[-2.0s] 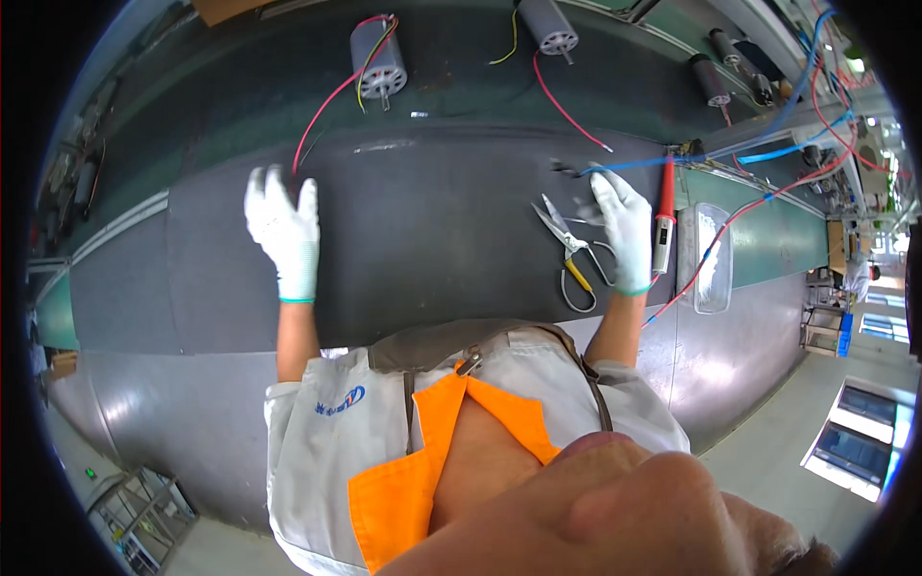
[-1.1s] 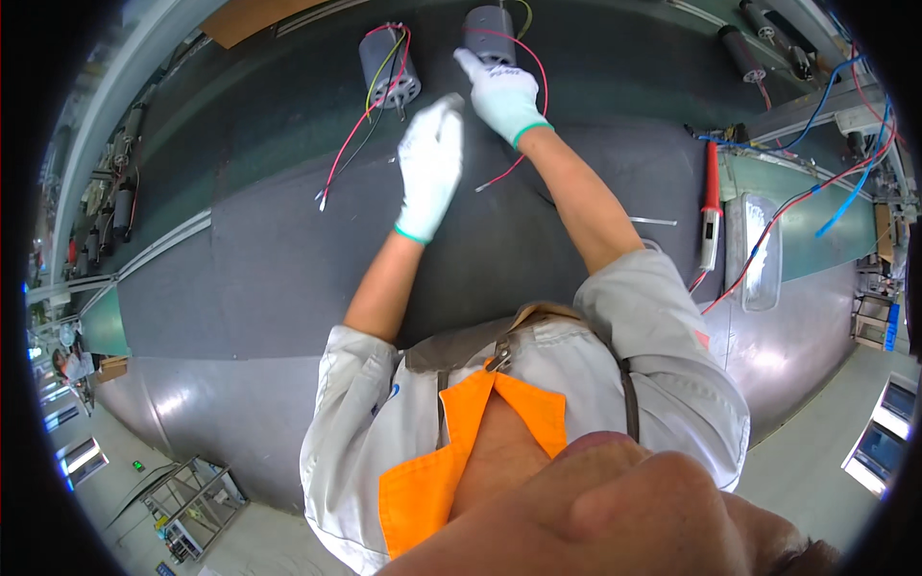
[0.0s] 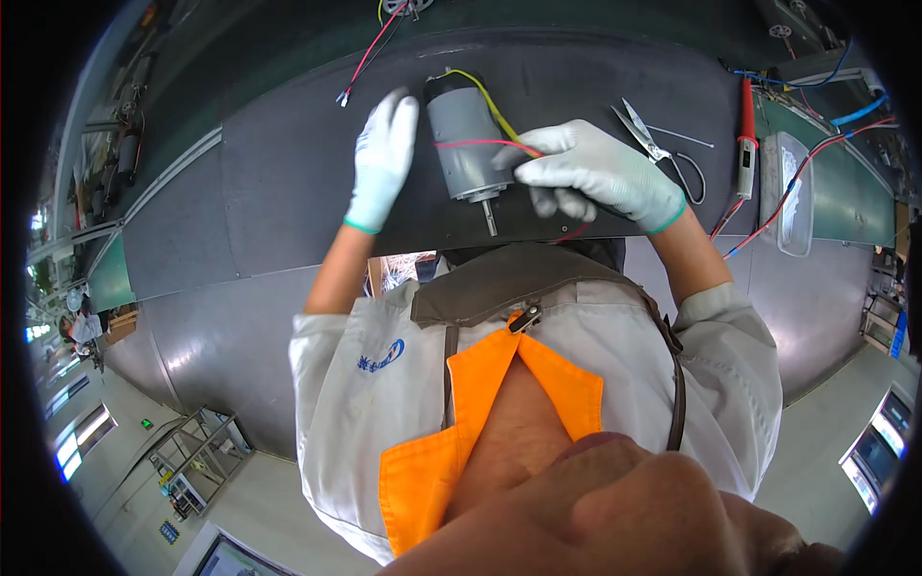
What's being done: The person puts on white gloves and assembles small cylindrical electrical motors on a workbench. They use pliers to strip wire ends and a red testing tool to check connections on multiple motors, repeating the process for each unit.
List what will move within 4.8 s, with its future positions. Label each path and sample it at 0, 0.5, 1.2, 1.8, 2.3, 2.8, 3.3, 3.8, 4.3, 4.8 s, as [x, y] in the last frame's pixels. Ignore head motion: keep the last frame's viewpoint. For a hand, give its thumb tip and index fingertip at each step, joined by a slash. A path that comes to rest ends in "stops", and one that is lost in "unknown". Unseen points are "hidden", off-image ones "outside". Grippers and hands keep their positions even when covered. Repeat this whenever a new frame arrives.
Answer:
gray cylindrical motor with wires: [467, 140] [467, 116] [506, 159] [490, 170] [506, 163] [507, 167] [526, 167] [533, 176] [525, 193] [526, 183]
white cable tie: [680, 137] [680, 137] [686, 122] [609, 99] [514, 84] [527, 93] [545, 98] [563, 101] [578, 119] [607, 85]
left hand: [421, 107]/[409, 97] [427, 78]/[404, 125] [493, 104]/[468, 144] [491, 93]/[462, 137] [503, 95]/[506, 96] [513, 102]/[518, 97] [531, 108]/[537, 83] [540, 124]/[539, 116] [544, 153]/[543, 146] [551, 124]/[560, 107]
right hand: [510, 176]/[500, 180] [471, 189]/[459, 170] [713, 145]/[706, 129] [519, 147]/[520, 143] [545, 89]/[533, 77] [538, 92]/[528, 65] [563, 96]/[559, 84] [583, 70]/[575, 75] [595, 88]/[583, 104] [673, 175]/[681, 148]

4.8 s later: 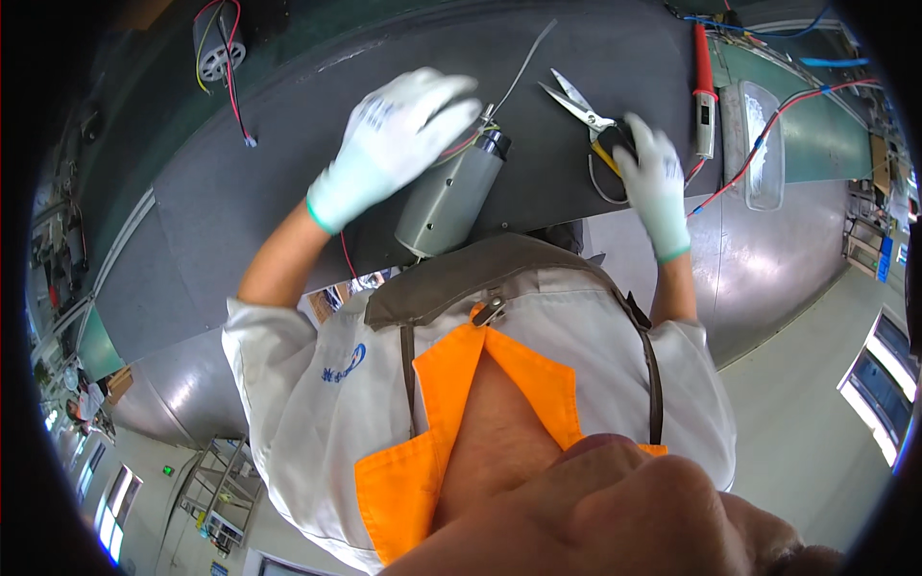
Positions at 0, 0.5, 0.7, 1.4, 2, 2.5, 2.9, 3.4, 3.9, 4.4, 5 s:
scissors with a yellow handle: [598, 125] [612, 158] [542, 159] [623, 129] stops
red test probe: [703, 92] [703, 92] [703, 92] [703, 92] [703, 92] [703, 92] [703, 92] [703, 92] [703, 92] [706, 89] [480, 46]
blue test lead with black clip: [742, 32] [742, 32] [742, 32] [742, 32] [742, 32] [672, 25] [531, 41] [597, 98] [587, 98] [558, 99] [534, 101]
white cable tie: [523, 66] [467, 68] [467, 66] [493, 111] hidden hidden hidden hidden hidden hidden hidden
left hand: [464, 127]/[472, 102] [449, 45]/[482, 55] [450, 42]/[481, 51] [390, 207]/[377, 141] [334, 52]/[350, 41] [422, 118]/[461, 122] [332, 122]/[367, 100] [405, 72]/[428, 60] [417, 72]/[442, 59] [408, 76]/[438, 68] [386, 92]/[414, 77]
right hand: [618, 143]/[625, 112] [597, 194]/[601, 144] [538, 188]/[543, 127] [527, 161]/[523, 177] [697, 34]/[702, 29] [572, 7]/outside [467, 53]/[446, 56] [500, 106]/[488, 93] [488, 97]/[477, 86] [701, 105]/[717, 97] [501, 52]/[492, 36]

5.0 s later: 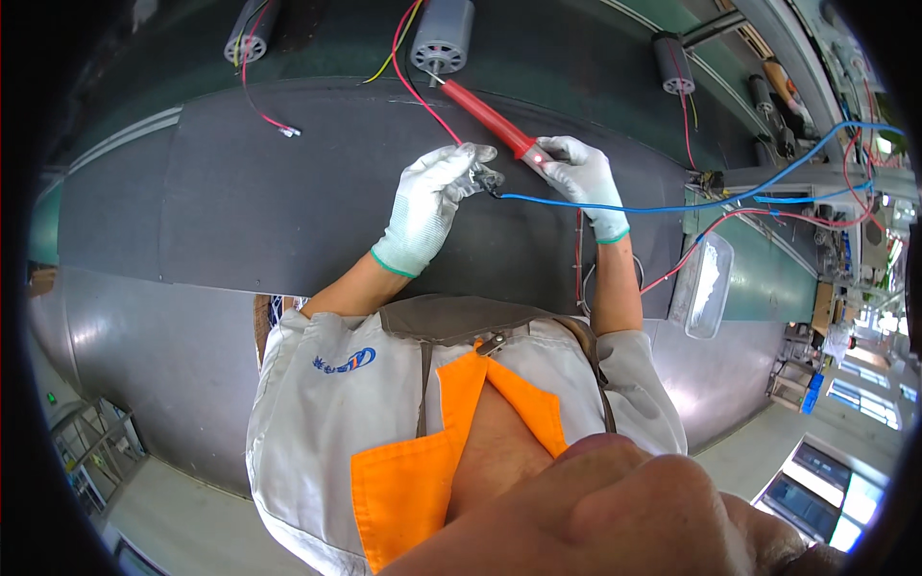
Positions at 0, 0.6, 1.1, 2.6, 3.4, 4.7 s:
gray cylindrical motor with wires: [673, 63] [673, 63] [673, 63] [477, 223] [474, 233] [480, 232]
red test probe: [521, 145] [676, 234] stops
blue test lead with black clip: [576, 204] [601, 200] [694, 177] [728, 191] stops
left hand: [459, 150]/[481, 150] [474, 147]/[497, 153] [357, 141]/[331, 107] [439, 141]/[420, 187] [459, 160]/[428, 173] [464, 171]/[417, 197]
right hand: [541, 158]/[538, 141] [600, 214]/[608, 188] [624, 161]/[631, 148] [362, 293]/[375, 280] [707, 240]/[710, 240] [582, 199]/[578, 185]

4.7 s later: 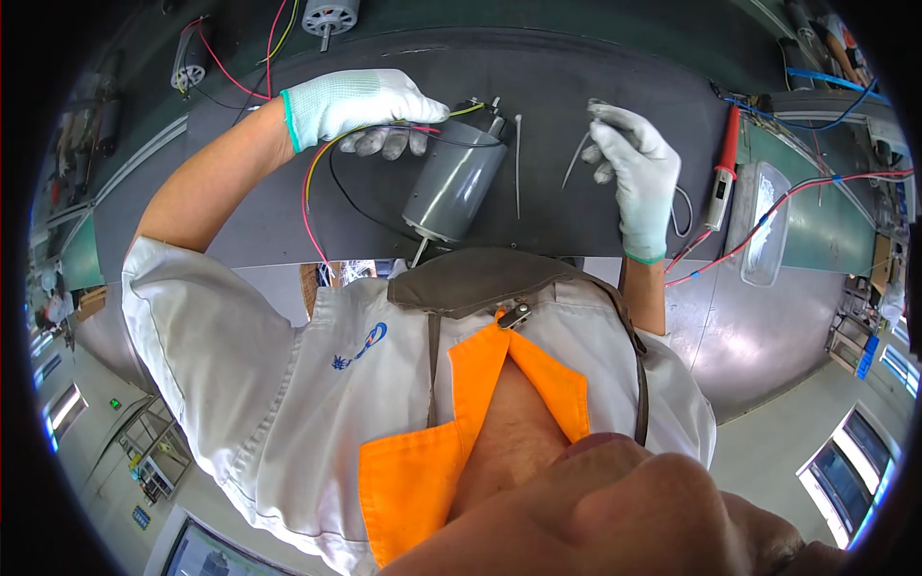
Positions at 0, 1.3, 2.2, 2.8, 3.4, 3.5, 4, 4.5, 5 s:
gray cylindrical motor with wires: [457, 177] [448, 181] [481, 188] [486, 194] [483, 212] [482, 206] [487, 197] stops
scissors with a yellow handle: [671, 204] [671, 204] [671, 204] [671, 204] [671, 204] [671, 204] [645, 229] [579, 185] [623, 173]
white cable tie: [576, 156] [463, 101] [513, 118] [532, 107] [523, 123] [532, 118] [578, 99] [543, 83] [546, 134]
left hand: [453, 111]/[410, 147] [453, 109]/[453, 107] [508, 116]/[512, 99] [512, 136]/[515, 126] [508, 168]/[518, 152] [505, 160]/[514, 139] [558, 124]/[564, 121] [537, 63]/[557, 80] [359, 224]/[388, 170]
right hand: [600, 128]/[596, 112] [497, 128]/[482, 110] [527, 112]/[522, 93] [561, 80]/[551, 79] [539, 62]/[518, 64] [551, 59]/[530, 58] [634, 270]/[655, 233] [566, 217]/[584, 165] [613, 198]/[626, 168]

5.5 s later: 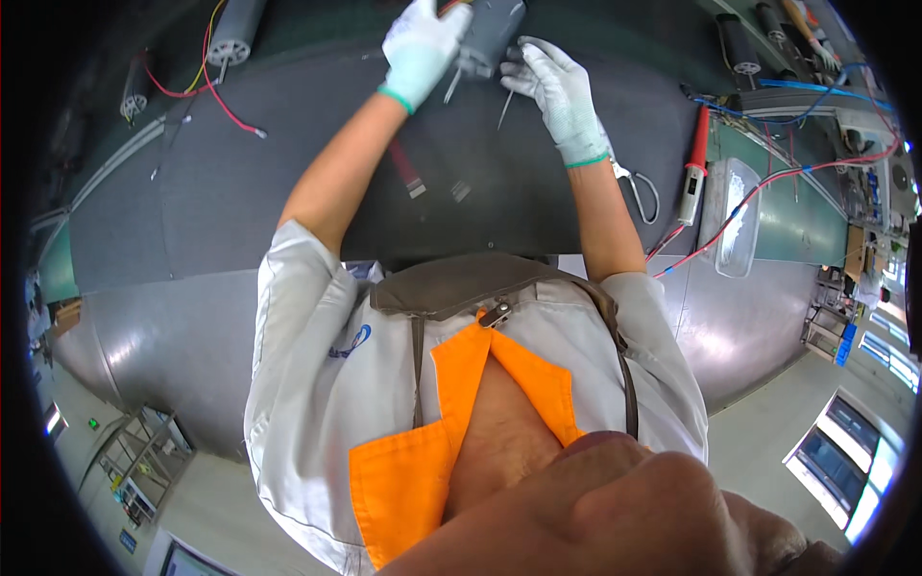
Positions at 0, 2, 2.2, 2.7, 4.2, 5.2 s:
gray cylindrical motor with wires: [490, 32] outside stops
gray cylindrical motor with wires: [738, 43] [738, 43] [738, 43] [738, 43] [691, 18] [474, 151]
red test probe: [694, 167] [694, 170] [627, 105] [536, 75] hidden [692, 167]
blue test lead with black clip: [756, 118] [573, 129] [576, 130] [585, 127] [729, 131] [729, 131]
left hand: [463, 20]/[446, 7] [447, 78]/[478, 78] [447, 82]/[475, 77] [449, 88]/[475, 81] [609, 172]/[618, 134] [468, 114]/[461, 73]
right hand: [531, 55]/[518, 55] [684, 187]/[701, 184] [641, 137]/[649, 120] [564, 95]/[566, 76] [689, 42]/[722, 44] [507, 138]/[500, 94]

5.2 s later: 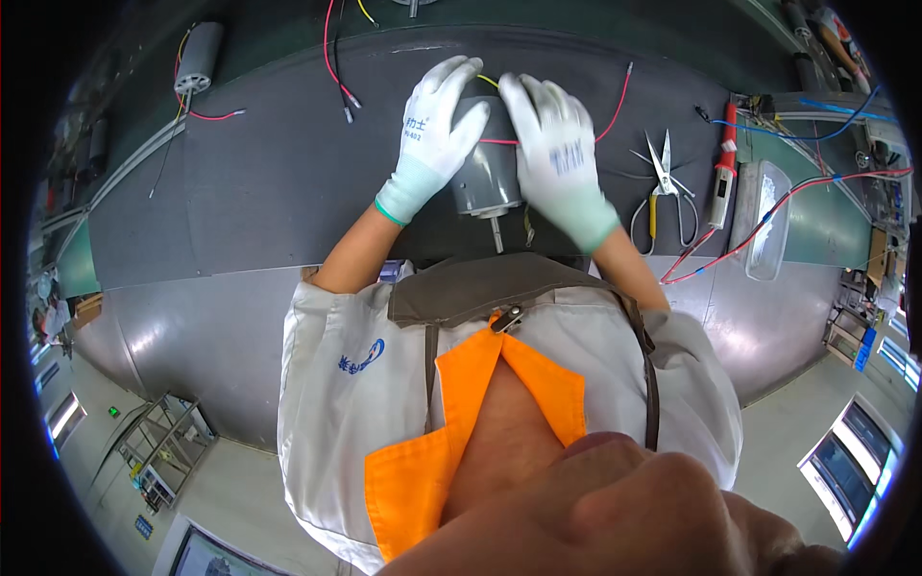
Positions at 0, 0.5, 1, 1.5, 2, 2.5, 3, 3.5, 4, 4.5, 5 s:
gray cylindrical motor with wires: [484, 158] [482, 163] [485, 160] [509, 195] [495, 202] [507, 178] [521, 175] [529, 182] [544, 184] [575, 183] [571, 196]
white cable tie: [663, 173] [663, 173] [652, 159] [646, 199] [487, 152] [522, 91] [544, 101] [557, 119] [563, 117] [589, 142] [587, 130]
left hand: [483, 109]/[473, 65] [447, 71]/[423, 129] [460, 84]/[438, 122] [512, 124]/[463, 148] [519, 110]/[464, 147] [512, 112]/[504, 113] [525, 119]/[531, 119] [526, 129]/[531, 123] [551, 129]/[558, 117] [546, 150]/[552, 125] [545, 152]/[541, 148]
right hand: [526, 134]/[516, 87] [381, 292]/[383, 268] [692, 193]/[692, 167] [657, 188]/[648, 175] [515, 161]/[518, 152] [544, 138]/[546, 124] [569, 129]/[554, 111] [578, 125]/[576, 92] [567, 123]/[555, 106] [611, 137]/[605, 130] [610, 106]/[586, 99]

